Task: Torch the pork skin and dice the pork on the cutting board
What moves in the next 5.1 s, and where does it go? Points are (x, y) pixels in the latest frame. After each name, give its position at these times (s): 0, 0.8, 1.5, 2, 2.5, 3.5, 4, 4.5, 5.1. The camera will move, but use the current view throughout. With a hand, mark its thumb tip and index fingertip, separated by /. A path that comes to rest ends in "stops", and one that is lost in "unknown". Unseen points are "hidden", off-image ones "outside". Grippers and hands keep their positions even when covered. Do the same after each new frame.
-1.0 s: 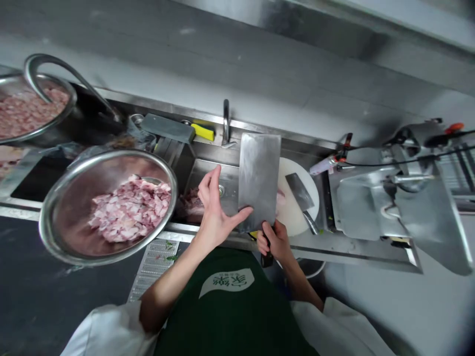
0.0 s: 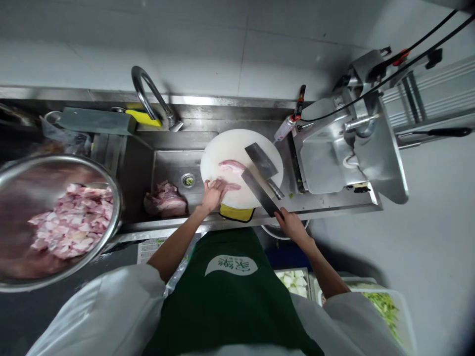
large cleaver with black handle: (259, 192) (255, 191) (245, 187) (206, 167) (248, 191) (246, 193) (252, 185) (239, 191) (265, 203)
pork strip cut into cubes: (226, 186) (224, 193) (226, 191) (228, 192) (228, 193) (228, 196) (231, 189) stops
right hand: (276, 214)/(278, 216) (274, 203)/(274, 205) (269, 202)/(270, 202) (229, 178)/(231, 178) (268, 201)/(270, 203) (265, 203)/(268, 204) (272, 196)/(275, 199) (258, 204)/(261, 206) (287, 214)/(289, 216)

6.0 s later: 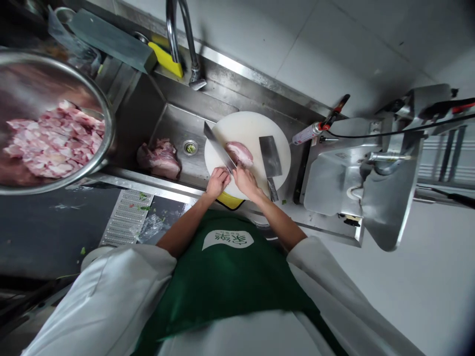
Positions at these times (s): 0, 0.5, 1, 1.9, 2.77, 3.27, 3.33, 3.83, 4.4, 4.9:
large cleaver with black handle: (220, 148) (244, 182) (202, 152) (226, 180) (233, 175) (205, 129) (210, 130) (271, 145) (227, 180) (266, 169)
pork strip cut into cubes: (227, 177) (224, 175) (224, 180) (229, 175) (232, 170) (231, 168) (231, 168) (231, 168) (231, 168) (270, 161)
pork strip with skin: (240, 152) (240, 152) (240, 152) (240, 152) (240, 152) (240, 152) (240, 152) (240, 152) (236, 120) (217, 166)
left hand: (230, 176)/(231, 176) (224, 177)/(223, 176) (226, 179)/(227, 179) (222, 180)/(224, 181) (229, 175)/(232, 175) (224, 176)/(225, 177) (221, 177)/(223, 177) (228, 147)/(229, 141) (242, 127)/(241, 124) (214, 173)/(208, 175)
right hand: (236, 174)/(238, 174) (262, 203)/(264, 205) (226, 174)/(228, 174) (247, 200)/(250, 201) (249, 198)/(251, 200) (224, 152)/(226, 153) (228, 152)/(229, 152) (271, 173)/(270, 178) (244, 202)/(244, 204) (268, 193)/(267, 195)

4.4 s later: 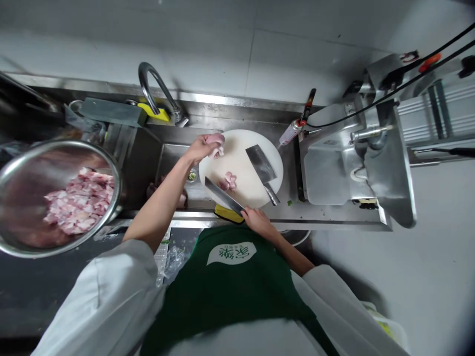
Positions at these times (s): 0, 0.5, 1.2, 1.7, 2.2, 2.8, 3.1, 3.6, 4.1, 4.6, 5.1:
large cleaver with black handle: (224, 197) (257, 177) (230, 173) (238, 174) (257, 176) (252, 176) (235, 174) (236, 174) (231, 168) (234, 167) (217, 153)
pork strip cut into cubes: (229, 181) (260, 168) (256, 170) stops
pork strip with skin: (215, 143) (213, 187) (212, 190) (217, 184) (231, 177) (226, 188) (221, 193) (226, 188) (226, 187) (225, 187) (221, 190)
left hand: (221, 147)/(221, 146) (212, 194)/(207, 197) (206, 199)/(204, 204) (213, 187)/(211, 193) (237, 186)/(238, 174) (215, 196)/(209, 198) (205, 200)/(203, 204) (233, 181)/(234, 182) (233, 180)/(236, 182) (231, 181)/(233, 182) (206, 191)/(206, 192)
right hand: (245, 213)/(246, 215) (265, 198)/(266, 201) (244, 193)/(246, 195) (251, 194)/(254, 197) (264, 198)/(264, 201) (262, 199)/(263, 201) (252, 194)/(253, 195) (252, 194)/(254, 196) (247, 187)/(249, 188) (252, 185)/(255, 185) (239, 179)/(243, 181)

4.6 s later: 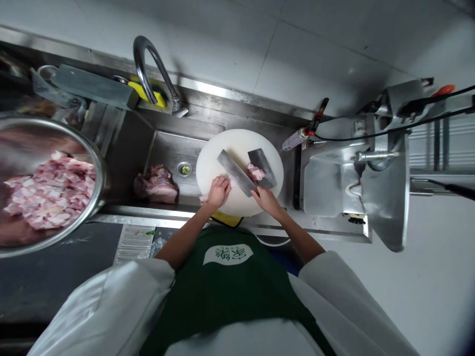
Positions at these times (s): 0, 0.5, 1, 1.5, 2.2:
large cleaver with black handle: (237, 173) (221, 160) (305, 198) (329, 194) (327, 191)
left hand: (230, 185)/(231, 185) (202, 195)/(202, 195) (212, 206)/(207, 202) (211, 206)/(202, 198) (209, 202)/(203, 197)
right hand: (252, 192)/(254, 192) (240, 187)/(243, 188) (308, 221)/(316, 222) (320, 208)/(326, 211) (278, 198)/(278, 188)

